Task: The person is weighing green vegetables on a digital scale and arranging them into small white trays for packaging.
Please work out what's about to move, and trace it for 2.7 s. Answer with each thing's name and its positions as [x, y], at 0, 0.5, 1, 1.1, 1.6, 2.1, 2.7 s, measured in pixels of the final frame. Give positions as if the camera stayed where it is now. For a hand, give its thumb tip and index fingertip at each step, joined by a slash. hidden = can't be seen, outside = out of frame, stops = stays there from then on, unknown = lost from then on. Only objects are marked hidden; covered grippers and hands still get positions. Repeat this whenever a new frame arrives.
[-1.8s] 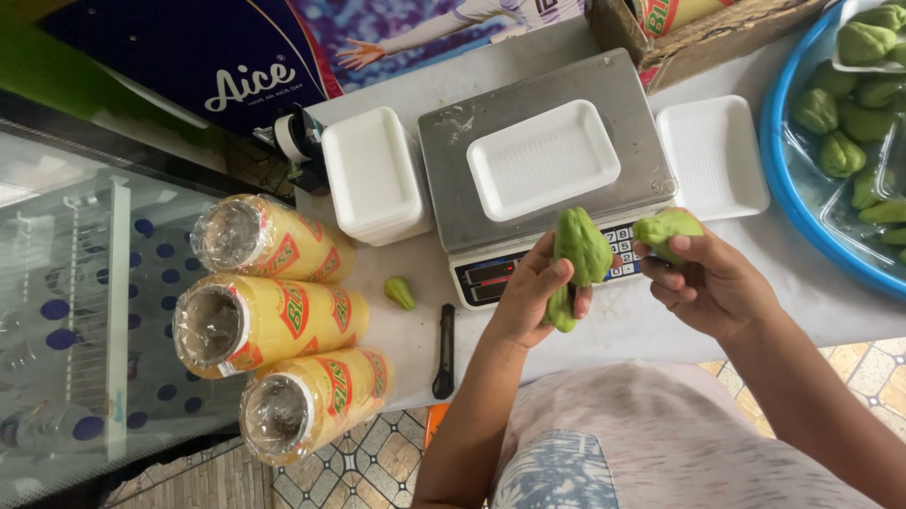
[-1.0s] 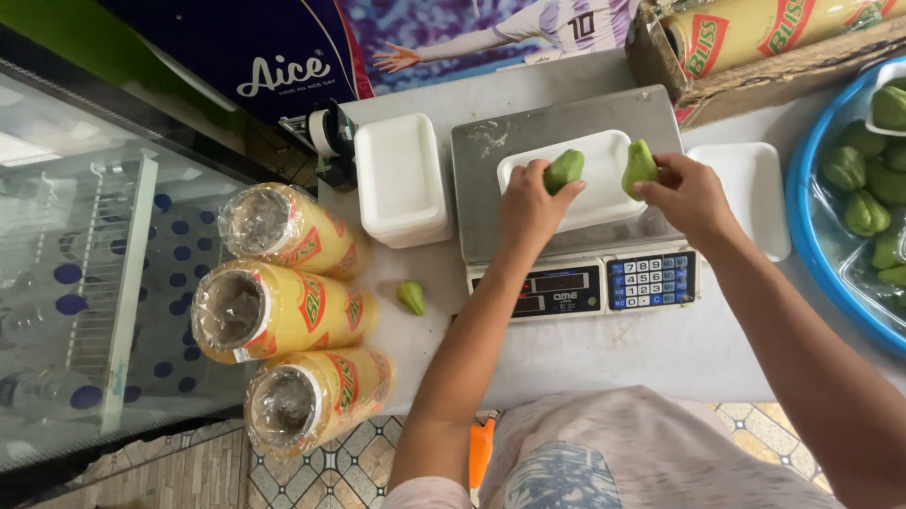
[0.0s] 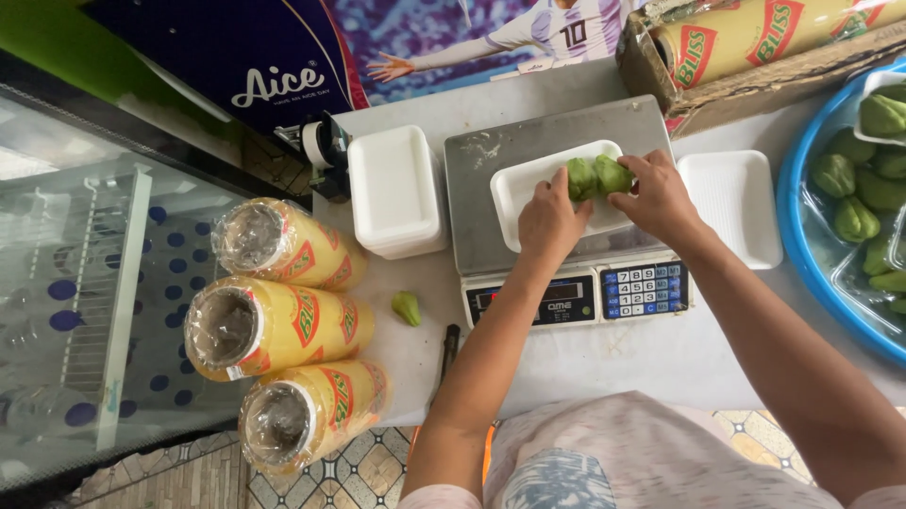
small green chayote: hidden [548, 220] [593, 253] [619, 259] [678, 319] [749, 349] [830, 366]
left hand: [590, 205]/[563, 173] [551, 164]/[554, 171] [567, 195]/[600, 190] [600, 213]/[624, 208] [675, 296]/[690, 303] [756, 332]/[760, 339] [860, 329]/[861, 339]
right hand: [613, 196]/[623, 161] [626, 198]/[631, 159] [603, 276]/[617, 240] [623, 283]/[635, 254] [773, 294]/[768, 286] outside outside

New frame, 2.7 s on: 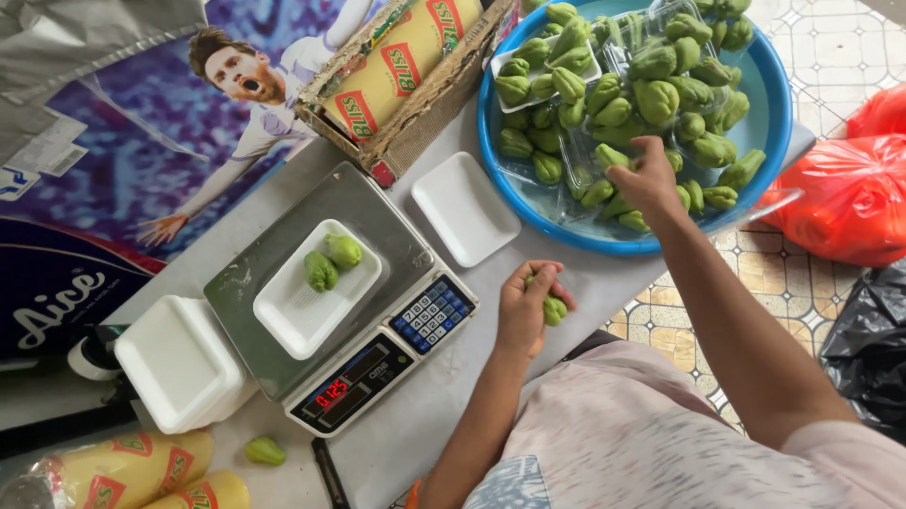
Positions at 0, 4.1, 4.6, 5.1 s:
small green chayote: [549, 304] hidden [295, 471] [387, 413]
pear-shaped green chayote: [613, 158] hidden [251, 453] [383, 384]

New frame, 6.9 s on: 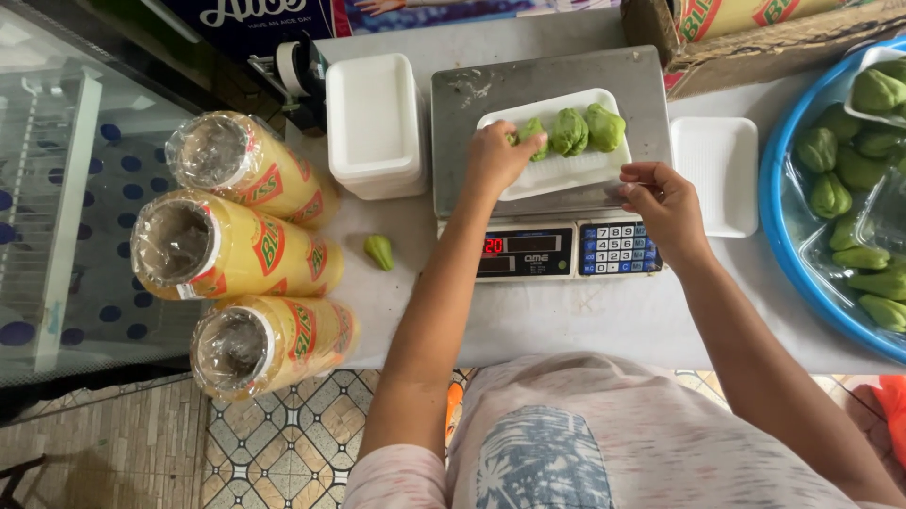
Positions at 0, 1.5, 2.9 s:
left hand: [543, 138]/[517, 134] [516, 161]/[493, 135] [353, 208]/[343, 251]
right hand: [630, 188]/[625, 173] [597, 154]/[621, 122] [772, 198]/[776, 179]

